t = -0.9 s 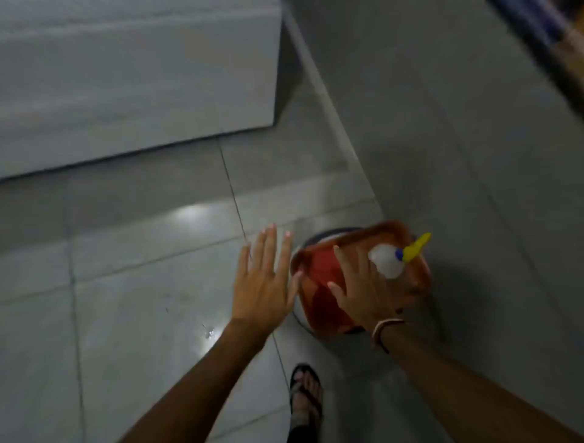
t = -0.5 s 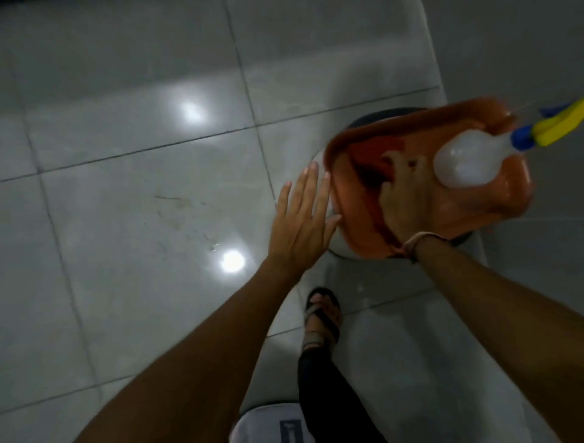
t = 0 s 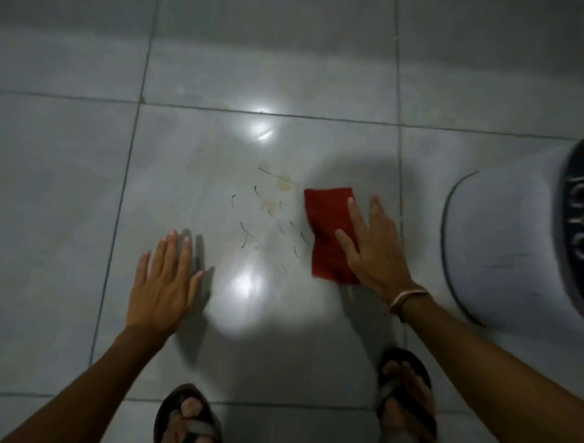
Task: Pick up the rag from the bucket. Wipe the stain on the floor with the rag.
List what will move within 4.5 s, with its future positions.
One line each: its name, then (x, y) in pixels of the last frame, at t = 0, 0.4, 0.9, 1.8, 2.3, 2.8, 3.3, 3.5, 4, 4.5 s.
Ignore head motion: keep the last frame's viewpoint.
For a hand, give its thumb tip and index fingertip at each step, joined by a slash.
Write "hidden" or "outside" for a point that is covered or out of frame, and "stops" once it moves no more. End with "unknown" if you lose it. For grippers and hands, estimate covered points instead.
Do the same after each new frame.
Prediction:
red rag: (333, 236) (255, 194) (291, 181) (294, 183) (283, 195) (285, 199) (282, 187) (286, 276) (275, 271) (275, 196)
left hand: (200, 271)/(181, 239) (187, 275)/(175, 246) stops
right hand: (337, 229)/(353, 195) (222, 192)/(229, 160) (263, 174)/(271, 143) (263, 181)/(269, 149) (252, 196)/(261, 163) (254, 201)/(259, 167) (249, 191)/(254, 156) (263, 293)/(243, 261) (252, 285)/(236, 254) (250, 201)/(245, 171)

